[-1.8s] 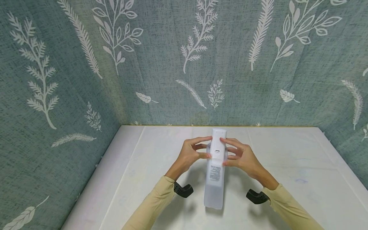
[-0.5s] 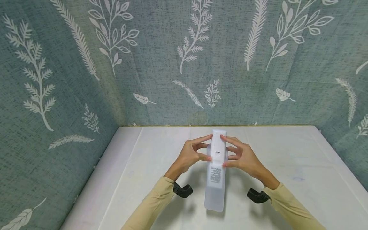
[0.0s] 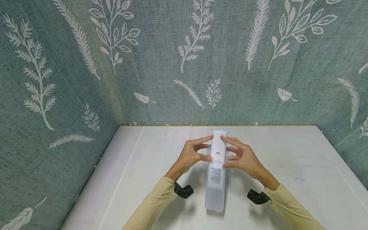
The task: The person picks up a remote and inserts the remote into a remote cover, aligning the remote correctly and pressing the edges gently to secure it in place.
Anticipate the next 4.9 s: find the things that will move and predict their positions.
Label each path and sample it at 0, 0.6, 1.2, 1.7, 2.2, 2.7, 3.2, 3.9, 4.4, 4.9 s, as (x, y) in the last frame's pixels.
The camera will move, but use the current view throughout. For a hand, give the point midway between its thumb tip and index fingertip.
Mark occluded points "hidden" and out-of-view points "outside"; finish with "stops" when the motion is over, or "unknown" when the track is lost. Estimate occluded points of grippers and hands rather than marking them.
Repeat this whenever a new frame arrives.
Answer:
left hand: (208, 147) (207, 147) (207, 147) (207, 147) (208, 148) (208, 150) (208, 152) (209, 152) (208, 145) (204, 139)
right hand: (216, 150) (215, 151) (215, 151) (215, 150) (217, 145) (219, 141) (219, 139) (218, 140) (218, 143) (220, 156)

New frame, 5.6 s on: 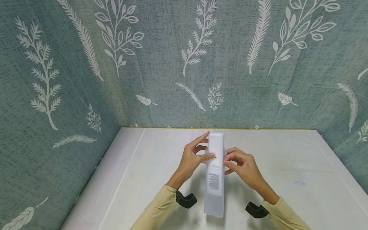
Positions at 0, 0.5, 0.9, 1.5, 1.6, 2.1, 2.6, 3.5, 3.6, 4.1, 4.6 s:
white remote control: (215, 164) (215, 161) (222, 160) (222, 163) (223, 163) (224, 164) (219, 163) (218, 166) (218, 166) (223, 161) (222, 167)
translucent silicone remote cover: (214, 184) (216, 179) (222, 179) (222, 182) (222, 182) (223, 183) (220, 181) (220, 185) (219, 184) (222, 179) (223, 185)
left hand: (207, 143) (206, 142) (210, 147) (210, 156) (210, 156) (212, 155) (209, 146) (209, 145) (208, 145) (208, 148) (208, 154)
right hand: (218, 162) (218, 155) (221, 140) (221, 141) (221, 141) (222, 143) (222, 149) (222, 162) (221, 161) (225, 142) (222, 145)

